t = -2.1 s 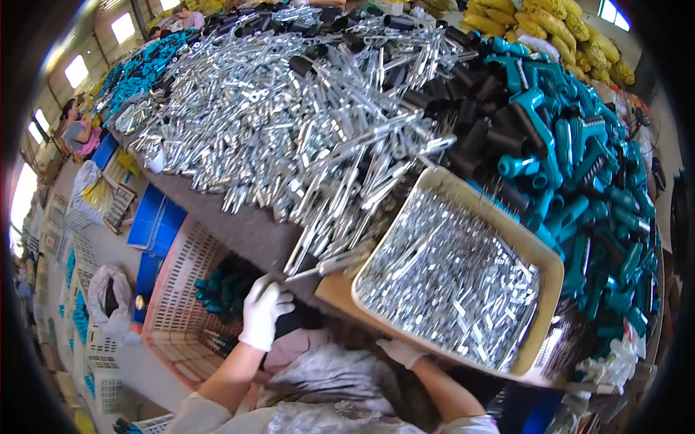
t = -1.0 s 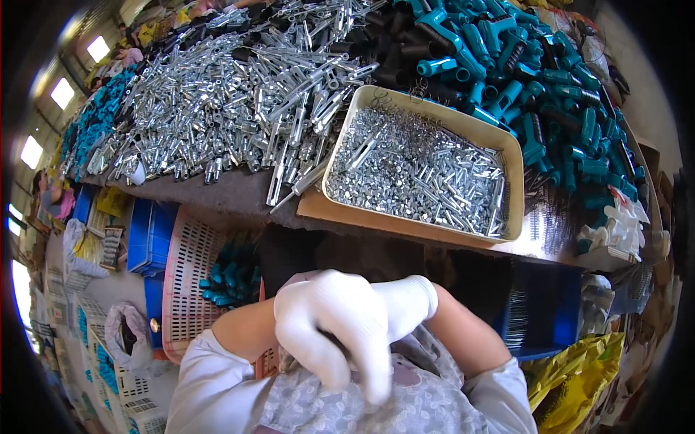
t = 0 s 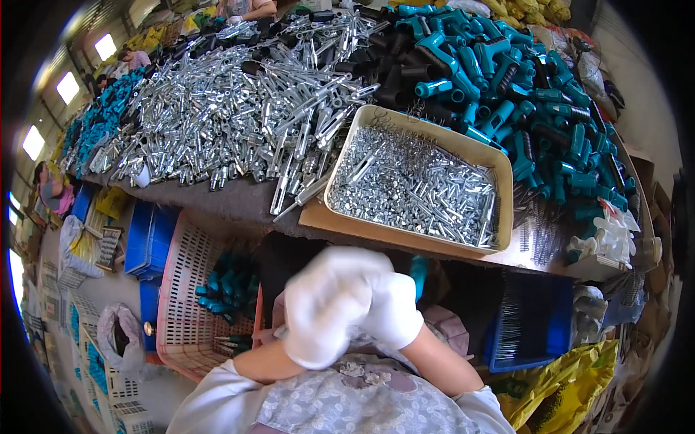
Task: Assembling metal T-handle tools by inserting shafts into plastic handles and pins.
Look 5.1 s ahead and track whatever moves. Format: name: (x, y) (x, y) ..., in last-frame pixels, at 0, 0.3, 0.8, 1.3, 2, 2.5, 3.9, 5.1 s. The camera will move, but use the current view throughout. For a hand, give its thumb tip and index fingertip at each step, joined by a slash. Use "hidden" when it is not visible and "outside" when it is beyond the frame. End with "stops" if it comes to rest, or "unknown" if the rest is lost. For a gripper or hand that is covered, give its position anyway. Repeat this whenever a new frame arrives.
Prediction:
teal and black pistol-grip tool: (418, 277) (415, 278) (411, 279) (406, 293) (397, 314) (403, 290) (375, 321) (374, 309)
left hand: (361, 282)/(371, 268) (373, 278)/(378, 269) (366, 306)/(378, 287) (376, 392)/(411, 391) (364, 333)/(389, 280) (350, 313)/(356, 299) (375, 320)/(370, 301) (375, 320)/(374, 305)
right hand: (345, 298)/(344, 282) (340, 303)/(339, 285) (341, 314)/(342, 304) (369, 380)/(350, 374) (459, 302)/(426, 305) (492, 259)/(473, 265) (373, 286)/(369, 286) (430, 261)/(415, 260)

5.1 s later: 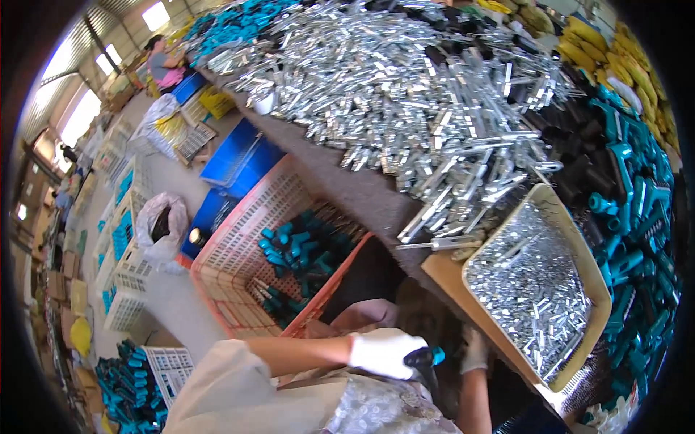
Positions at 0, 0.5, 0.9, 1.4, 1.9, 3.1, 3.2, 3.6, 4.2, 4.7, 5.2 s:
teal and black pistol-grip tool: (424, 362) (249, 250) hidden hidden hidden hidden hidden hidden hidden hidden hidden
slotted metal tube: (418, 222) (418, 222) (418, 222) (418, 222) (420, 208) (417, 236) (417, 235) (426, 241) (428, 239) (419, 233) (425, 236)
left hand: (417, 373)/(426, 358) (229, 272)/(223, 262) (316, 312)/(319, 313) (409, 222)/(409, 205) (415, 228)/(419, 201) (414, 237)/(420, 209) (412, 238)/(418, 209) (419, 247)/(426, 218) (421, 246)/(427, 217) (415, 240)/(415, 212) (419, 247)/(418, 213)
right hand: (492, 340)/(481, 332) (445, 312)/(437, 304) (444, 339)/(434, 334) (449, 282)/(442, 269) (507, 120)/(510, 118) (596, 199)/(600, 192) (598, 209)/(603, 200) (562, 143)/(565, 130) (594, 163)/(595, 167) (595, 137)/(592, 136) (554, 120)/(570, 118)

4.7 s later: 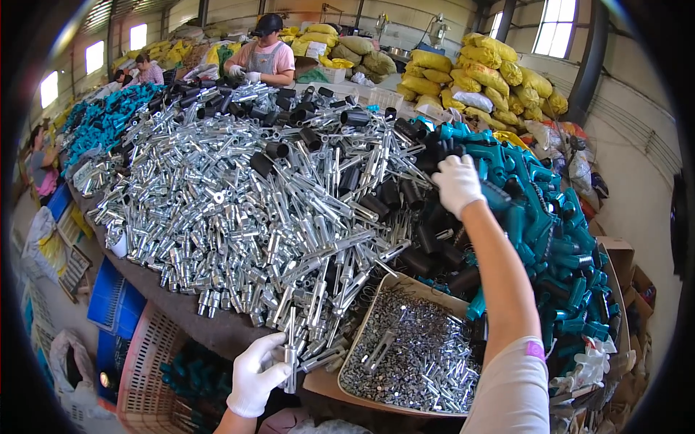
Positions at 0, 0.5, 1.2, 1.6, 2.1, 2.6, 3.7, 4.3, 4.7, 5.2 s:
slotted metal tube: (290, 360) (296, 363) (291, 353) (296, 359) (301, 358) (287, 362) outside (331, 433) (351, 429) outside
left hand: (289, 366)/(281, 337) (296, 371)/(283, 339) (292, 361)/(280, 331) (296, 372)/(284, 340) (301, 368)/(291, 337) (286, 371)/(280, 332) outside/(374, 417) outside/(330, 401) (330, 426)/(328, 392) outside
right hand: (442, 185)/(440, 184) (396, 186)/(413, 175) (329, 190)/(335, 178) (400, 201)/(401, 201) (402, 215)/(408, 206) (422, 298)/(425, 256) outside (429, 362)/(432, 350) outside outside

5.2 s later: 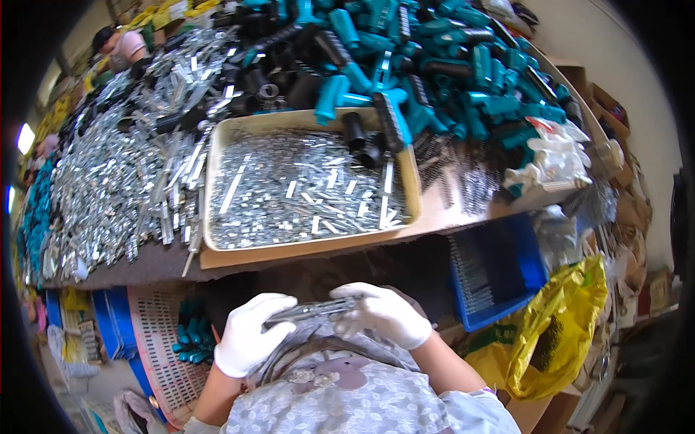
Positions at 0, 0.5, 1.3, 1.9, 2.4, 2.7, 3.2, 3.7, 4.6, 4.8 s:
slotted metal tube: (309, 311) (326, 322) (315, 312) (306, 291) (260, 291) (253, 303) (276, 324) (283, 328) (282, 318) (288, 317)
short coil spring: hidden hidden hidden (332, 259) (281, 257) (280, 274) (306, 303) hidden hidden hidden
thin metal pin: hidden hidden hidden (340, 306) (301, 302) (335, 273) (329, 295) (317, 309) hidden hidden
left hand: (292, 327)/(292, 302) (322, 336)/(322, 315) (312, 326)/(312, 304) (311, 317)/(297, 282) (268, 312)/(253, 282) (262, 321)/(246, 290) (278, 331)/(270, 308) (293, 346)/(285, 317) (286, 335)/(275, 312) (284, 337)/(275, 316)
right hand: (360, 300)/(333, 295) (446, 256)/(444, 251) (466, 267)/(463, 265) (358, 305)/(358, 291) (307, 307)/(305, 298) (355, 275)/(355, 270) (327, 305)/(326, 293) (306, 331)/(316, 299) (316, 290)/(310, 285) (315, 289)/(311, 291)

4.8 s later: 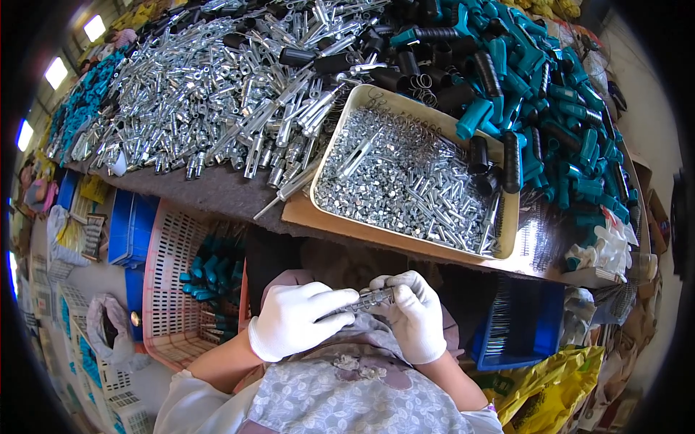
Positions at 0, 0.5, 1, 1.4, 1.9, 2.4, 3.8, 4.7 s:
slotted metal tube: (361, 302) (361, 302) (366, 297) (368, 295) (365, 297) (347, 310) (348, 308) (346, 300)
right hand: (401, 285)/(391, 284) (402, 289)/(390, 284) (408, 284)/(393, 274) (405, 282)/(390, 274) (398, 285)/(382, 276) (391, 273)/(371, 269) (385, 267)/(371, 268) (385, 268)/(372, 264)

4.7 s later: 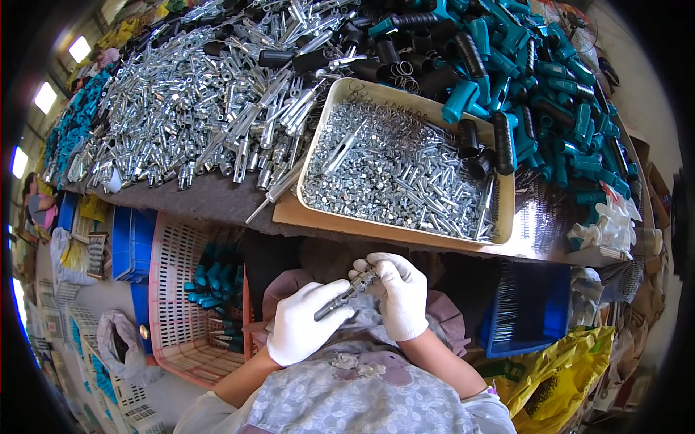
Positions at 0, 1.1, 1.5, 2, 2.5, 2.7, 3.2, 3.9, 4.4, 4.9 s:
slotted metal tube: (345, 297) (347, 295) (357, 292) (357, 293) (369, 294) (369, 293) (360, 308) (337, 331) (365, 320) (393, 307)
short coil spring: hidden (382, 280) (393, 278) (394, 278) (407, 281) (410, 279) hidden hidden hidden hidden
teal slotted plastic sleeve: hidden hidden hidden (545, 133) (534, 217) (535, 244) (431, 276) (386, 327) (376, 329) (387, 309)
left hand: (349, 311)/(343, 284) (344, 316)/(340, 287) (350, 313)/(349, 284) (352, 314)/(351, 286) (361, 313)/(365, 285) (362, 312)/(366, 284) (365, 322)/(369, 292) (360, 353)/(366, 313) (376, 352)/(387, 312) (378, 332)/(385, 291)
right hand: (381, 262)/(369, 258) (540, 143)/(538, 140) (523, 147)/(525, 133) (549, 134)/(554, 128) (528, 224)/(534, 217) (531, 252)/(520, 225) (460, 292)/(437, 257) (393, 332)/(384, 306) (383, 336)/(370, 291) (456, 202)/(458, 200)

